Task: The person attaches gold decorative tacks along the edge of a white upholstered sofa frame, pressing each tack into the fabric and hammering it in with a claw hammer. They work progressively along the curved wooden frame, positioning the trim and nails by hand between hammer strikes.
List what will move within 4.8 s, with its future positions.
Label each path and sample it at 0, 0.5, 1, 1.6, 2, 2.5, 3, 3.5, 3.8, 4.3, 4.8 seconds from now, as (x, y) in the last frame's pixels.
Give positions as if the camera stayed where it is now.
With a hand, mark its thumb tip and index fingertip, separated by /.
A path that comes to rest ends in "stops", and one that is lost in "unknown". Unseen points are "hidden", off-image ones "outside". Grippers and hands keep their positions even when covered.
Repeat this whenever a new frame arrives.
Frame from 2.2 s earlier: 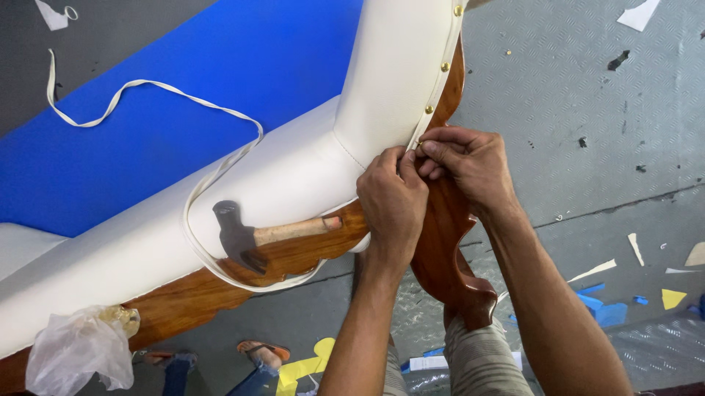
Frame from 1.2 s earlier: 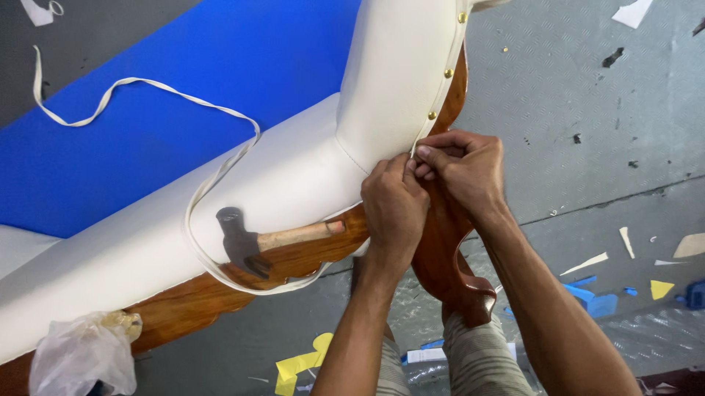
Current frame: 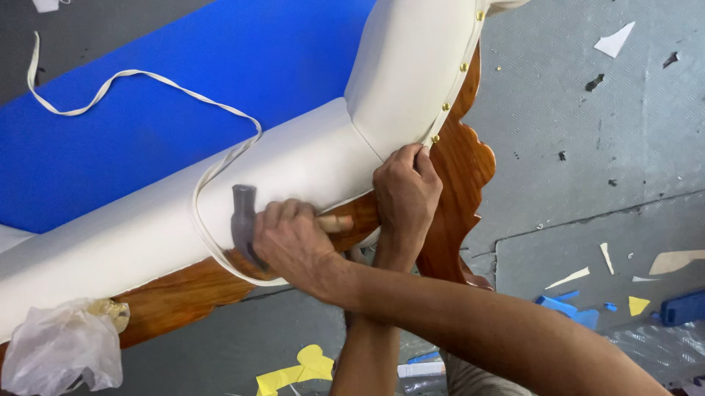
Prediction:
claw hammer with wooden handle: (264, 228) (452, 200) (554, 195) (476, 175) (478, 179) (486, 185) (485, 182) (472, 186) (470, 188) (474, 200) (476, 196)
long white trim strip: (195, 206) (196, 202) (201, 207) (203, 206) (206, 201) stops
left hand: (425, 151)/(423, 151) (426, 147)/(424, 151) (424, 153)/(424, 164) (421, 148)/(417, 162) (420, 148)/(419, 160) (423, 145)/(419, 160) (419, 146)/(415, 168) (419, 145)/(412, 166) (418, 144)/(412, 166) (419, 147)/(406, 172) (418, 154)/(407, 174)
right hand: (287, 230)/(293, 217) (422, 224)/(416, 201) (548, 200)/(527, 197) (461, 182)/(460, 167) (463, 188)/(458, 172) (468, 189)/(458, 178) (466, 187)/(451, 182) (452, 192)/(438, 193) (454, 194)/(437, 191) (459, 199)/(442, 195) (459, 199)/(442, 195)

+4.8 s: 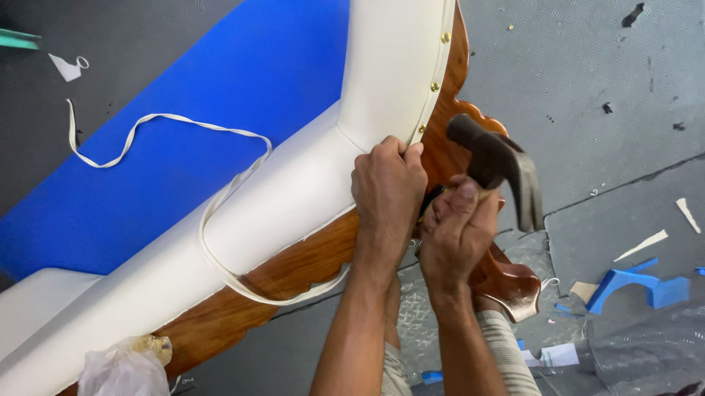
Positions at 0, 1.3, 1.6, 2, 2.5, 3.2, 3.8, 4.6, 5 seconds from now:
claw hammer with wooden handle: (487, 181) (523, 156) (527, 160) (544, 139) (535, 145) (528, 196) (524, 177) (528, 165) (507, 199)
long white trim strip: (203, 231) (215, 249) (221, 259) (222, 259) (222, 258) stops
left hand: (416, 146)/(410, 169) (432, 145)/(420, 165) (437, 144)/(425, 164) (438, 146)/(427, 165) (433, 145)/(425, 165) (437, 150)/(426, 171) (436, 150)/(423, 168) (437, 153)/(425, 168) (425, 170)/(414, 184)
right hand: (469, 188)/(450, 186) (520, 173)/(536, 150) (529, 170)/(553, 137) (542, 159)/(553, 127) (549, 166)/(551, 132) (540, 201)/(532, 164) (534, 188)/(531, 150) (555, 181)/(537, 142) (528, 209)/(511, 171)

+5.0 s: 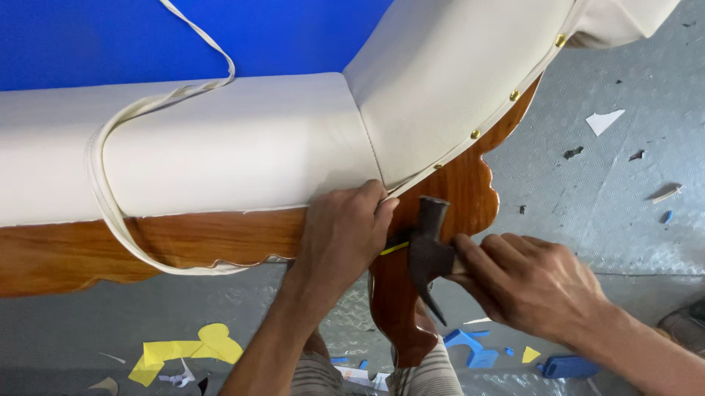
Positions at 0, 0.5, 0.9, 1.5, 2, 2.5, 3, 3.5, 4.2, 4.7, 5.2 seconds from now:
claw hammer with wooden handle: (449, 262) (447, 232) (444, 248) (441, 252) (445, 263) (465, 256) (489, 249) (484, 251) (512, 208) (600, 247) outside
long white trim strip: (96, 176) (94, 170) (91, 167) (89, 166) (91, 173) (92, 179) (92, 179) (89, 179) (93, 173) (90, 171) (84, 133)
left hand: (398, 200)/(378, 207) (389, 210)/(377, 208) (389, 209)/(377, 207) (388, 209)/(378, 208) (388, 208)/(376, 209) (392, 208)/(380, 209) (393, 208)/(380, 215) (391, 209)/(376, 212) (392, 211)/(380, 214) (389, 210)/(379, 209) (353, 200)/(341, 203)
right hand: (463, 280)/(465, 239) (461, 261)/(464, 223) (445, 262)/(461, 225) (450, 268)/(455, 223) (459, 286)/(459, 240) (479, 271)/(476, 229) (490, 269)/(490, 221) (505, 260)/(497, 231) (525, 239)/(515, 205) (598, 262)/(589, 231) (382, 392)/(380, 375)

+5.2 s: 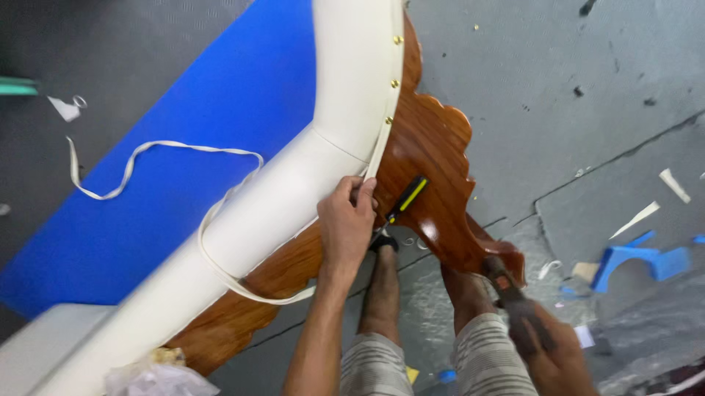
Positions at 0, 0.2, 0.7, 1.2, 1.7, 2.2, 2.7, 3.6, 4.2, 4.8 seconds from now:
claw hammer with wooden handle: (527, 321) (472, 343) (506, 345) (478, 338) (375, 329) (210, 308) (202, 304) (188, 318) stops
long white trim strip: (202, 236) (202, 240) (205, 247) (216, 262) stops
left hand: (373, 181)/(370, 189) (357, 179)/(350, 195) (358, 170)/(339, 179) (312, 332)/(301, 329) outside (174, 386)/(171, 377) (202, 357)/(208, 348) outside (220, 395)/outside (191, 299)/(183, 272)
right hand: (521, 325)/(510, 312) (469, 352)/(461, 323) (498, 355)/(500, 324) (476, 354)/(477, 324) (377, 342)/(383, 312) (225, 314)/(217, 294) (216, 307)/(209, 291) (232, 370)/(228, 355) outside/(233, 394) (433, 218)/(436, 210)

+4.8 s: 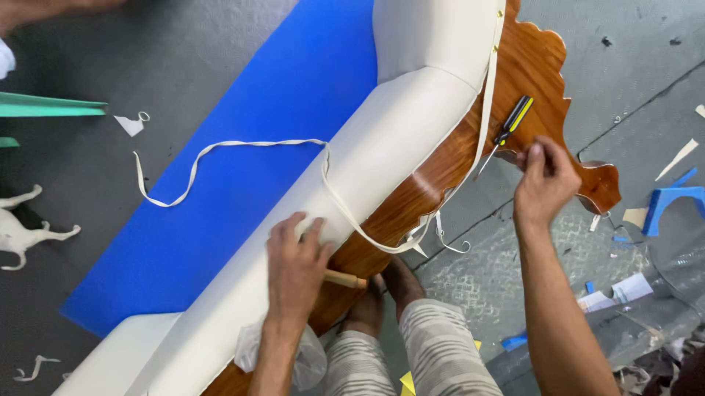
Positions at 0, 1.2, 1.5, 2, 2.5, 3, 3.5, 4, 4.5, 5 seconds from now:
long white trim strip: (339, 204) (339, 204) (339, 204) (314, 193) (326, 200) (321, 190) (325, 182) stops
gold decorative tack: hidden hidden hidden hidden hidden (499, 88) (489, 86) (486, 91) (482, 90) (480, 92)
black and yellow screwdriver: (508, 129) (473, 274) (454, 240) stops
left hand: (327, 246)/(320, 221) (381, 258)/(380, 248) (376, 257)/(377, 249) (370, 267)/(367, 264) (478, 95)/(464, 98) (484, 95)/(475, 105) (484, 94)/(484, 106) (485, 95)/(486, 108) (484, 97)/(487, 108) (484, 101)/(487, 113)
right hand: (536, 142)/(536, 135) (489, 252)/(500, 249) (490, 204)/(496, 197) (462, 130)/(472, 128) (488, 135)/(492, 125) (506, 73)/(505, 66) (496, 82)/(490, 80) (495, 90)/(491, 86) (490, 90)/(486, 86) (486, 92)/(485, 88)

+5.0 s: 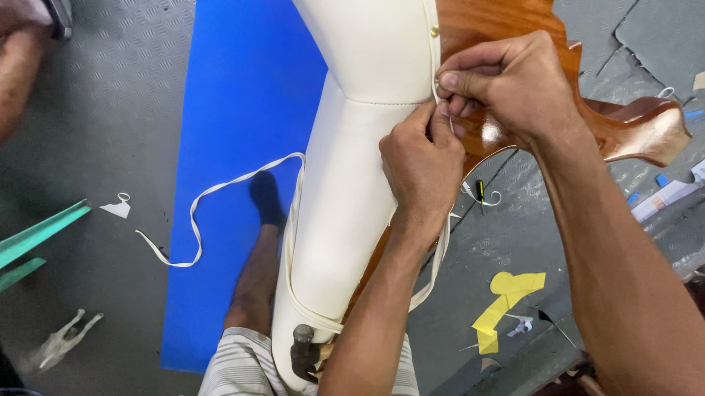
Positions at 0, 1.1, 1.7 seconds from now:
claw hammer with wooden handle: (312, 354) (312, 354) (317, 339)
left hand: (444, 104)/(455, 114) (433, 96)/(441, 107) (436, 92)/(435, 118)
right hand: (446, 77)/(444, 70) (405, 293)/(405, 272) (343, 344)/(335, 328)

